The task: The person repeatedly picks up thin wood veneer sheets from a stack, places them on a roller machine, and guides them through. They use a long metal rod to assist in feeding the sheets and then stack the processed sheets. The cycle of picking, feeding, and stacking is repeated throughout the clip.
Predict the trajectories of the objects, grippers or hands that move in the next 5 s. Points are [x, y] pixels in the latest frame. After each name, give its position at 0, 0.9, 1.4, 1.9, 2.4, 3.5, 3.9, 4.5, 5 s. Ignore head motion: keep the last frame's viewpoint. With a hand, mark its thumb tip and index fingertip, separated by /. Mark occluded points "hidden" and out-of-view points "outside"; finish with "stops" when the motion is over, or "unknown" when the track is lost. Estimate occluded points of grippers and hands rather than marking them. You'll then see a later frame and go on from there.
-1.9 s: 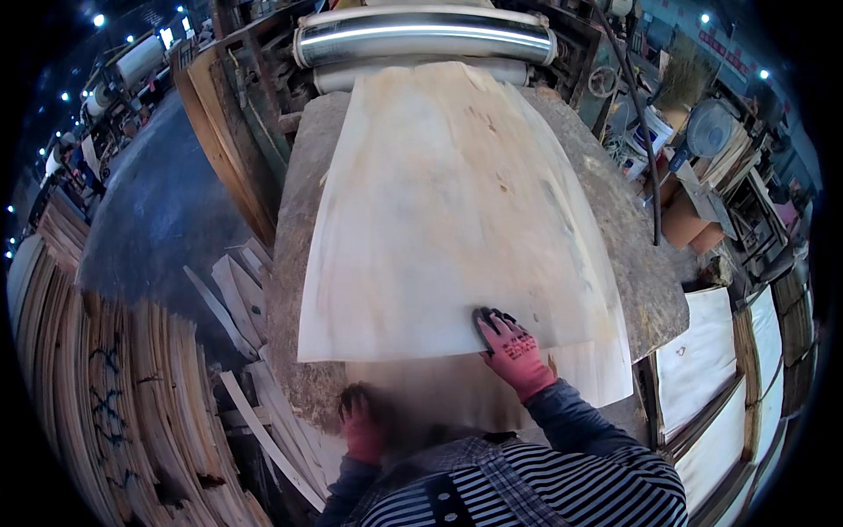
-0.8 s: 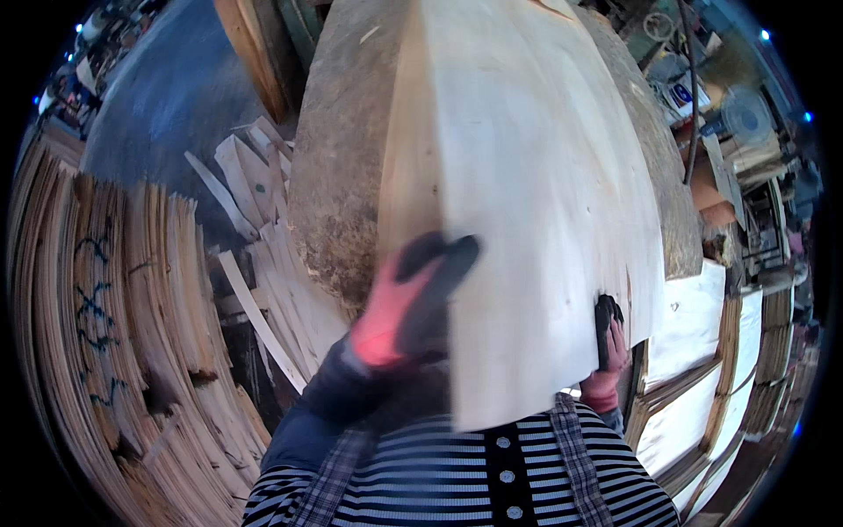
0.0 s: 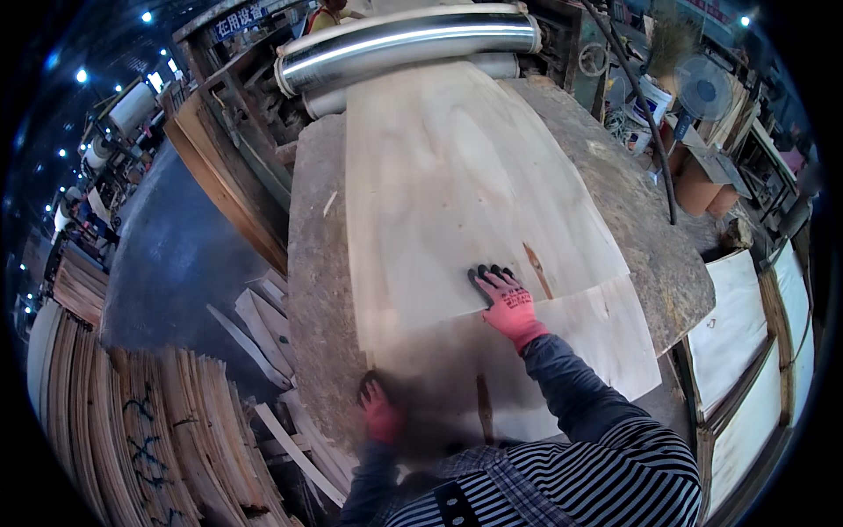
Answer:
pale veneer sheet with a small brown streak: [461, 184] [346, 178] [346, 178] hidden hidden hidden hidden hidden hidden
pale veneer sheet with a brown-edged split: [507, 362] [466, 353] [427, 253] [444, 163] [367, 170] [367, 170] hidden hidden hidden
veneer sheet with reddish streaks: hidden [350, 353] [350, 353] [350, 353] [454, 356] [394, 154] [394, 154] [394, 154] hidden
veneer sheet with dark knot holes: hidden hidden hidden hidden [375, 343] [375, 343] [431, 370] [440, 280] [442, 168]
left hand: [403, 396]/[370, 378] [424, 413]/[428, 380] [404, 415]/[385, 399] [389, 406]/[389, 394] [465, 414]/[479, 385] [402, 426]/[371, 413] [439, 428]/[450, 417] [338, 417]/[338, 402] [384, 511]/[367, 502]
right hand: [484, 308]/[480, 277] [560, 463]/[578, 436] [508, 395]/[503, 361] [473, 296]/[478, 262] [555, 446]/[575, 411] [474, 351]/[481, 307] [544, 442]/[555, 410] [496, 412]/[483, 379] [458, 292]/[452, 260]

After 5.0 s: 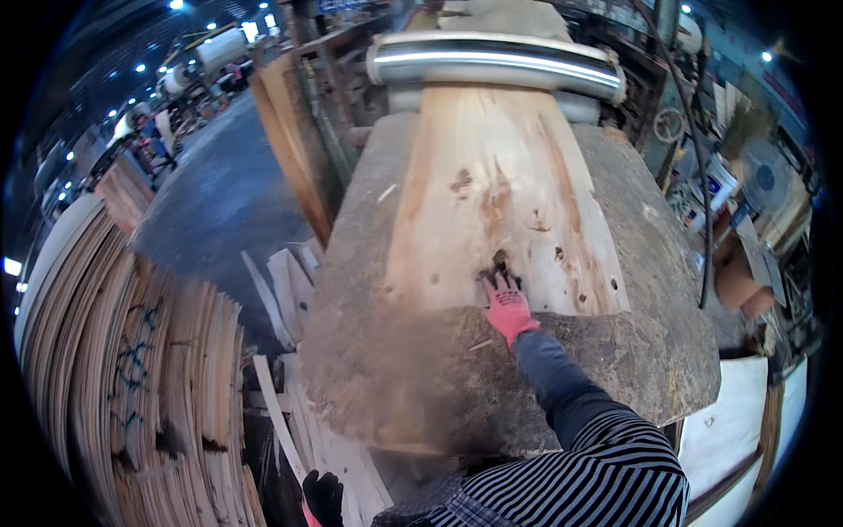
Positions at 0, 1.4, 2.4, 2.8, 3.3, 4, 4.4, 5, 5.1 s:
streaked veneer bundle with a ragged knotty end: hidden hidden hidden hidden hidden [599, 405] [586, 345] hidden hidden

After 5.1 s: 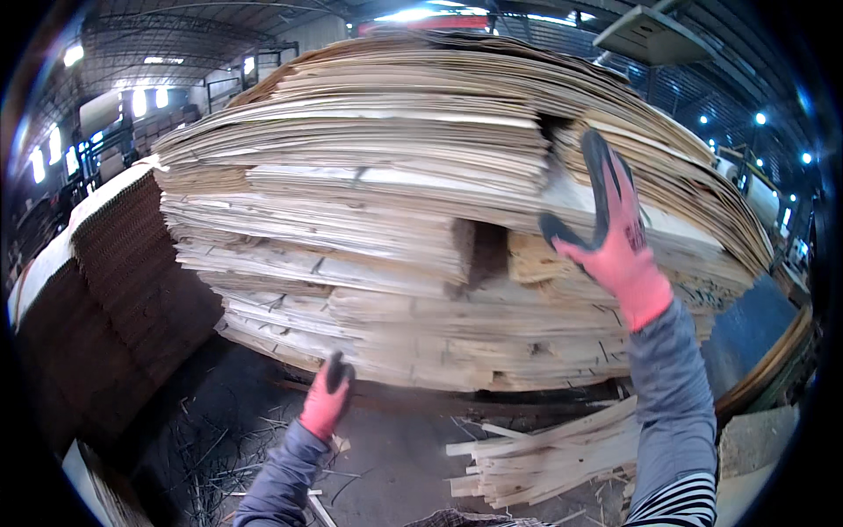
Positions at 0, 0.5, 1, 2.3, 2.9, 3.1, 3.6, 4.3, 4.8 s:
knotty veneer bundle with a looped crack: [408, 46] [408, 46] [394, 44] [300, 78] [293, 78] [309, 78] [263, 92] [246, 90] [200, 123]
left hand: [352, 379]/[340, 355] [334, 132]/[326, 96] [347, 132]/[337, 105] [275, 90]/[288, 73] [285, 98]/[288, 85] [282, 99]/[283, 91] [278, 102]/[280, 97] [247, 79]/[243, 65] [142, 171]/[137, 157]
right hand: [559, 242]/[602, 154] [468, 50]/[480, 18] [497, 49]/[495, 43] [315, 70]/[307, 52] [299, 80]/[307, 67] [293, 47]/[307, 44] [314, 74]/[304, 62] [285, 71]/[288, 63] [191, 128]/[187, 120]

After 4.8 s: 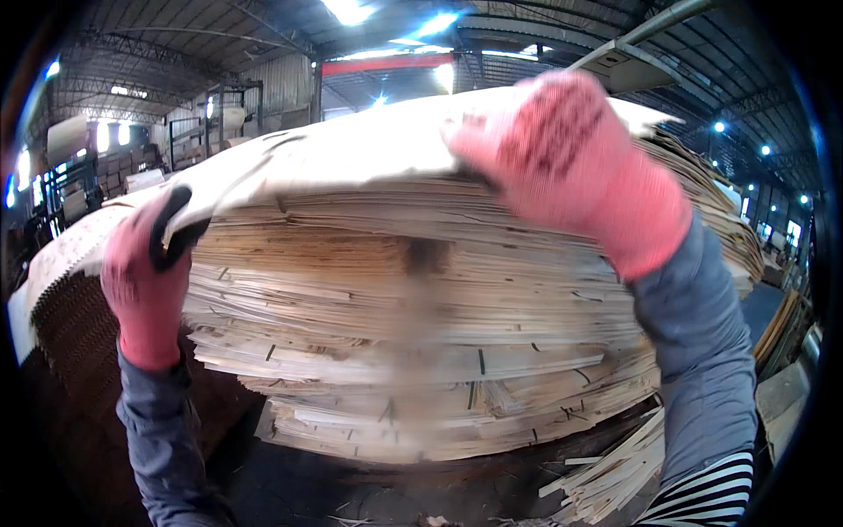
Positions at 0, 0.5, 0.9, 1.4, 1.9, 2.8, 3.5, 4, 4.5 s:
knotty veneer bundle with a looped crack: [362, 145] [328, 433] [246, 439] [179, 483] [251, 448] outside hidden hidden hidden
left hand: [191, 236]/[178, 194] outside unknown
right hand: [486, 163]/[462, 137] outside/[658, 440] outside/[535, 522] outside outside unknown

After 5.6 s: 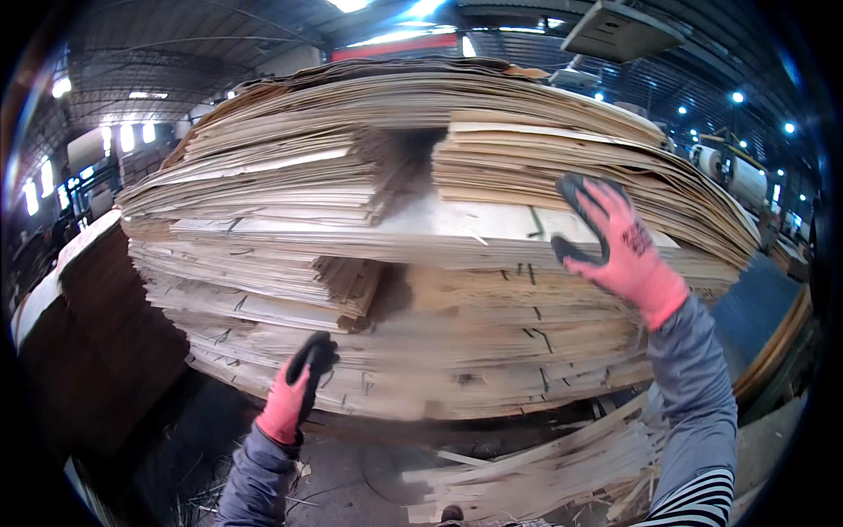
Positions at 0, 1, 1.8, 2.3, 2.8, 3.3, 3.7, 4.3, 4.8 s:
wide whitish veneer bundle: [421, 69] [337, 47] [440, 49] [340, 74] [146, 148] [191, 121] [116, 171] [172, 249] [157, 259]
left hand: [314, 360]/[323, 338] [287, 74]/[283, 41] [377, 56]/[370, 43] [295, 104]/[308, 83] [104, 308]/[103, 277] [114, 322]/[112, 302] [120, 320]/[119, 299] [122, 365]/[100, 321] [34, 300]/[71, 262]
right hand: [572, 263]/[578, 189] [372, 44]/[387, 22] [497, 58]/[495, 43] [449, 75]/[443, 62] [176, 336]/[159, 298] [323, 130]/[307, 46] [213, 148]/[226, 120] [71, 266]/[146, 47] [682, 278]/[629, 308]

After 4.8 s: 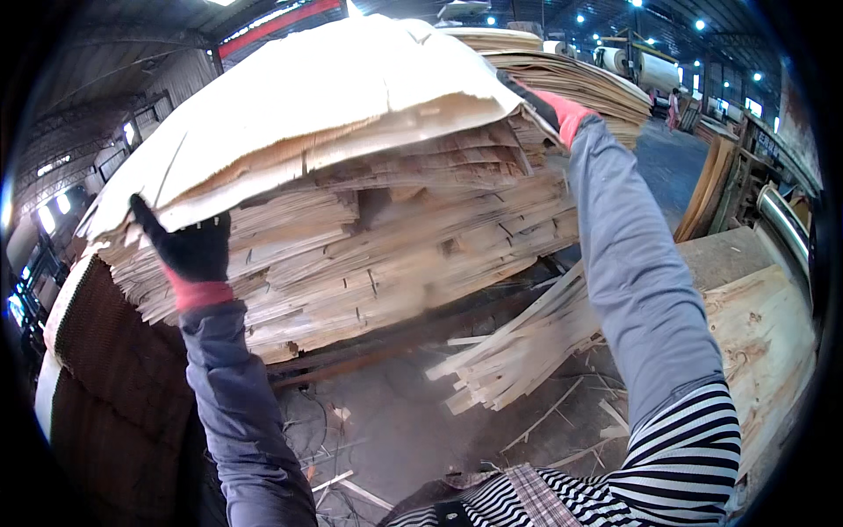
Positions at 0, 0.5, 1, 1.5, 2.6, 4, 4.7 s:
wide whitish veneer bundle: [323, 105] [324, 147] [316, 170] [279, 195] [391, 226] [724, 331] [739, 281]
left hand: [137, 204]/[165, 178] [190, 254]/[208, 239] [232, 291]/[241, 274] [249, 333]/[260, 317] [348, 397]/[369, 381] [651, 355]/[648, 366] [663, 264]/[661, 258]
right hand: [509, 77]/[503, 102] [468, 210]/[514, 184] [465, 187]/[461, 185] [487, 201]/[481, 204] [594, 358]/[595, 334] [751, 448]/[750, 449] [723, 345]/[738, 333]

